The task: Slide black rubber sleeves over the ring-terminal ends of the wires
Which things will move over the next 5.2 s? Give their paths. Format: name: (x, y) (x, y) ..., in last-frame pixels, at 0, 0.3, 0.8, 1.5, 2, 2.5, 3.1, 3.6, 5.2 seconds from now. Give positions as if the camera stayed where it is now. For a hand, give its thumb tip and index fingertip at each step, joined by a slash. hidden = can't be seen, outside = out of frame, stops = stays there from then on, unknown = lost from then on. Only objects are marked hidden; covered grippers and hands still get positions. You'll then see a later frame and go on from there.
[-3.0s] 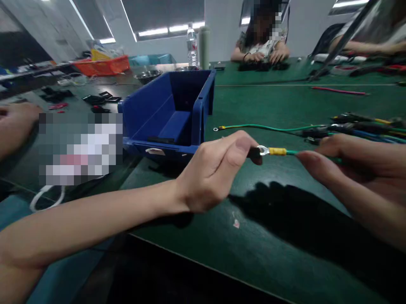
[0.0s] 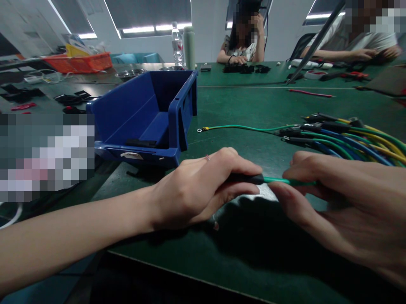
green-yellow wire with ring terminal: (279, 181) (275, 181) (290, 164) hidden hidden (295, 181) (262, 174) (266, 175) hidden
black rubber sleeve: (245, 179) (248, 182) (259, 165) (265, 173) (272, 178) (263, 173) (241, 164) (244, 165) hidden
left hand: (258, 199)/(260, 180) (262, 202)/(267, 187) (242, 178)/(240, 172) (245, 177)/(240, 177) (249, 184)/(242, 179) (242, 173)/(238, 186) (246, 153)/(215, 171) (248, 153)/(214, 171) (158, 92)/(158, 105)
right hand: (269, 181)/(289, 196) (269, 184)/(283, 195) (272, 167)/(298, 185) (263, 177)/(253, 169) (263, 181)/(262, 176) (255, 179)/(249, 171) (246, 180)/(239, 164) (251, 175)/(243, 165) unknown

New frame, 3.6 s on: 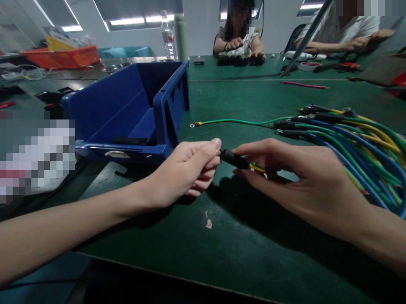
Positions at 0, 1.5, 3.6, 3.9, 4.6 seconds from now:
left hand: (239, 146)/(204, 167) (142, 85)/(145, 100) (143, 145)/(146, 151) (144, 124)/(142, 125) (140, 61)/(150, 78)

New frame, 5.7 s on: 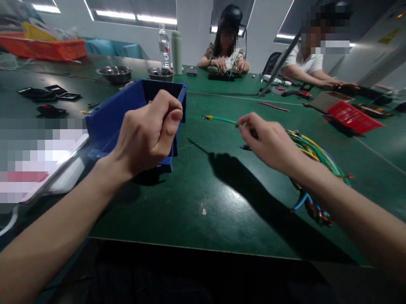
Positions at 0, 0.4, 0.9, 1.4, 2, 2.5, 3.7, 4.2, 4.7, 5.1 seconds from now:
green-yellow wire with ring terminal: (233, 122) (235, 145) (243, 141) (244, 150) (244, 155) (245, 158) (247, 156) (253, 153) (253, 154) (250, 158)
black rubber sleeve: hidden hidden (207, 155) (199, 143) (203, 150) (206, 155) (216, 152) (222, 147) (225, 152) (228, 157)
right hand: (239, 127)/(237, 124) (239, 148)/(237, 151) (246, 139)/(261, 161) (252, 148)/(269, 170) (253, 156)/(272, 177) (254, 158)/(275, 178) (255, 157)/(278, 177) (259, 157)/(281, 175) (259, 157)/(280, 176) (256, 160)/(279, 178)

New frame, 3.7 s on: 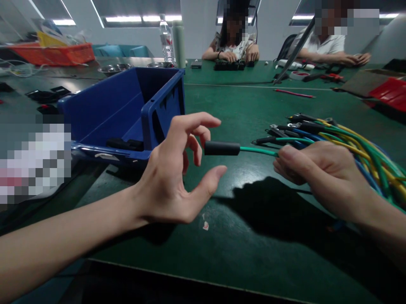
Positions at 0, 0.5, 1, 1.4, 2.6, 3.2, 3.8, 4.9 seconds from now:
green-yellow wire with ring terminal: (266, 152) (275, 148) (275, 150) (271, 156) (291, 167) (264, 171) (264, 174) (258, 155)
black rubber sleeve: (222, 149) (230, 142) (233, 147) (238, 153) (248, 160) (227, 158) (229, 161) (228, 157)
left hand: (221, 174)/(224, 128) (206, 155)/(212, 130) (209, 158)/(215, 139) (212, 165)/(221, 147) (204, 159)/(226, 158) (205, 154)/(218, 152) (210, 153)/(223, 155) (222, 155)/(219, 169)

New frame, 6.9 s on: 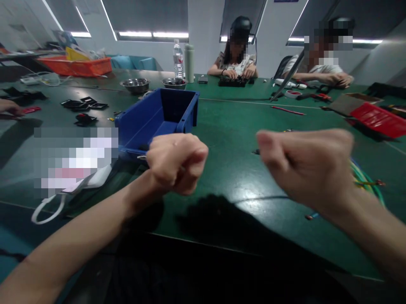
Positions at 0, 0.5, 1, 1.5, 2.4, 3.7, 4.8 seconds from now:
green-yellow wire with ring terminal: hidden (393, 194) (350, 158) hidden hidden hidden hidden
green-yellow wire with ring terminal: hidden hidden hidden hidden hidden (298, 166) (289, 165)
left hand: (217, 160)/(206, 162) (172, 124)/(166, 128) (179, 134)/(168, 136) (175, 131)/(167, 136) (175, 132)/(169, 138) (235, 163)/(226, 170) (184, 110)/(185, 119)
right hand: (261, 140)/(295, 172) (340, 108)/(342, 135) (314, 113)/(312, 122) (302, 121)/(302, 124) (273, 120)/(277, 118) (229, 169)/(237, 167) (242, 168)/(252, 177)

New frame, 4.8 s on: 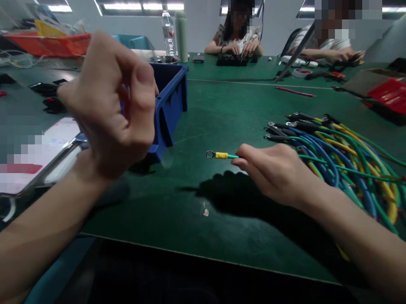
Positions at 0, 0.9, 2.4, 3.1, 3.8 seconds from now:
green-yellow wire with ring terminal: (304, 157) (239, 145) (242, 159) (253, 156) (255, 159)
black rubber sleeve: hidden hidden (200, 143) (205, 149) (201, 154)
left hand: (145, 74)/(158, 94) (154, 135)/(166, 132) (184, 148)/(190, 142) (197, 153)/(194, 158) (208, 163)/(194, 164)
right hand: (237, 161)/(251, 171) (236, 153)/(247, 160) (237, 166)/(254, 178) (247, 159)/(261, 174) (249, 163)/(260, 174)

